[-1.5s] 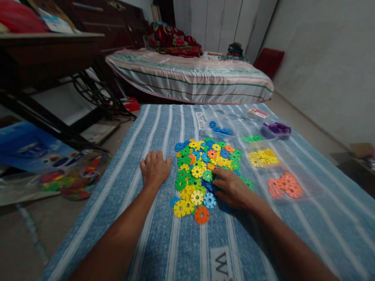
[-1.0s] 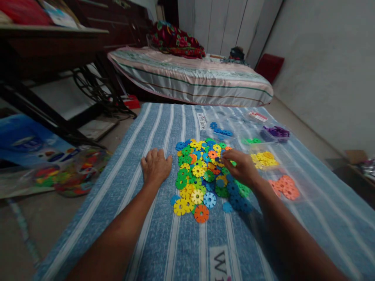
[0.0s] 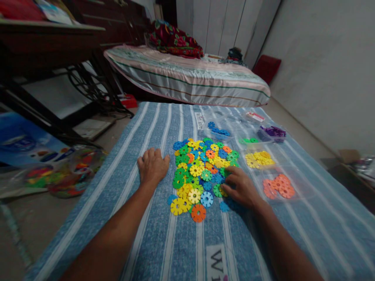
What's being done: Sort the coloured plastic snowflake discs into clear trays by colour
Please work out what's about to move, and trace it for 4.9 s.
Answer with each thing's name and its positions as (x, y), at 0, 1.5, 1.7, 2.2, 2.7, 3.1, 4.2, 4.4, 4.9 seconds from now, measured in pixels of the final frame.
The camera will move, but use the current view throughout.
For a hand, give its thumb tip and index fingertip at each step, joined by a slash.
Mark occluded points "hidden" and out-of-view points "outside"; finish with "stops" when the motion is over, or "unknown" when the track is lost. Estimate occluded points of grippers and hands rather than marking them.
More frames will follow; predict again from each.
green snowflake disc: (206, 175) (206, 175) (207, 173) (208, 172) (214, 169) hidden hidden hidden hidden
green snowflake disc: hidden hidden hidden hidden hidden hidden (239, 182) (242, 171) (234, 177)
right hand: (223, 185)/(224, 186) (210, 179)/(211, 178) (208, 179)/(208, 174) (210, 177)/(209, 176) (217, 171)/(216, 174) (248, 139)/(248, 141) (248, 183)/(242, 185) (250, 169)/(243, 169) (239, 176)/(239, 176)

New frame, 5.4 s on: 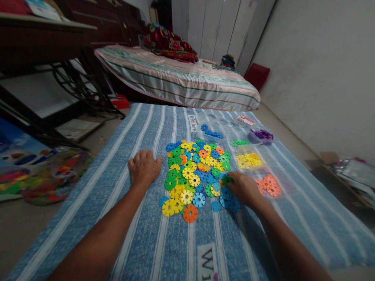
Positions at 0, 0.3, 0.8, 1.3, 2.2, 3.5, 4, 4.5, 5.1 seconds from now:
green snowflake disc: (226, 180) (225, 182) (242, 138) hidden hidden hidden hidden hidden hidden
blue snowflake disc: hidden hidden hidden hidden hidden (228, 181) (226, 181) (221, 128) hidden
right hand: (231, 183)/(228, 182) (230, 184)/(227, 183) (244, 146)/(243, 142) (214, 176)/(220, 177) (243, 141)/(243, 145) (227, 183)/(229, 181) (230, 179)/(230, 183) (227, 130)/(228, 129) (222, 188)/(218, 187)

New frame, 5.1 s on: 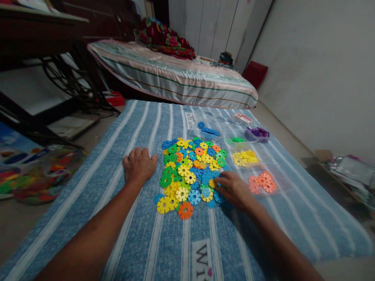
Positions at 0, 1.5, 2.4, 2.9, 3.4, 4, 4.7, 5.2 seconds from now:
yellow snowflake disc: (213, 183) (213, 183) (213, 183) (210, 185) (240, 158) hidden hidden hidden
right hand: (217, 186)/(214, 185) (225, 172)/(225, 176) (216, 196)/(213, 188) (214, 188)/(211, 184) (236, 163)/(235, 157) (210, 186)/(211, 187) (231, 171)/(228, 170) (210, 199)/(210, 194)

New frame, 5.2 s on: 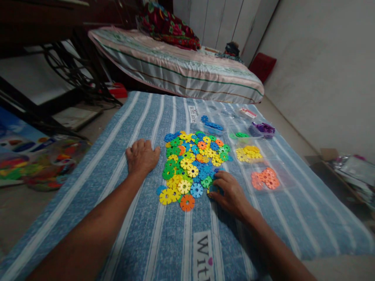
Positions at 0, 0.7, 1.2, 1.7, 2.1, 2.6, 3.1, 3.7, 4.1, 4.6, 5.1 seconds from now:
yellow snowflake disc: (210, 191) (219, 185) (220, 179) hidden hidden hidden hidden hidden hidden hidden hidden
right hand: (211, 192)/(212, 188) (218, 187)/(218, 181) (221, 182)/(218, 184) (230, 164)/(228, 164) (205, 187)/(206, 182) (211, 183)/(209, 186) (211, 183)/(210, 188) (212, 181)/(212, 189) (211, 176)/(211, 182) (242, 131)/(242, 133) (211, 186)/(213, 185)

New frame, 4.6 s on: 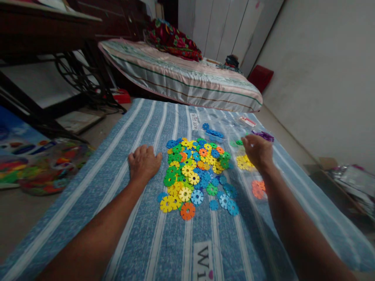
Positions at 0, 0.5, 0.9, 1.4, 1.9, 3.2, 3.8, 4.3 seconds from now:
green snowflake disc: (212, 190) (212, 189) (211, 187) (249, 136) hidden hidden hidden hidden
right hand: (243, 139)/(243, 141) (212, 194)/(214, 192) (213, 190)/(213, 194) (245, 142)/(244, 141) (229, 193)/(230, 191) (224, 196)/(222, 195) (222, 197)/(220, 198) (225, 198)/(221, 203)

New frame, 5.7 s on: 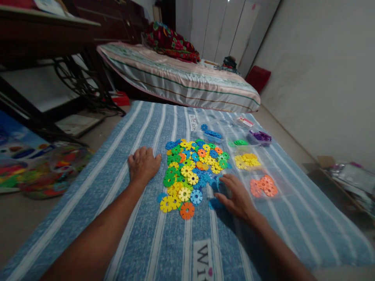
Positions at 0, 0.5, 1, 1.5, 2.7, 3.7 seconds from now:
pile of mixed snowflake discs: (193, 173) (193, 173) (193, 173) (192, 172) (196, 168) (202, 178)
left hand: (159, 155)/(152, 153) (158, 156)/(152, 154) (156, 157)/(149, 152) (160, 161)/(158, 157) (212, 185)/(215, 180) (209, 171)/(207, 167)
right hand: (217, 194)/(217, 181) (205, 185)/(212, 169) (199, 175)/(201, 166) (203, 171)/(202, 168) (214, 163)/(211, 161) (218, 162)/(212, 160)

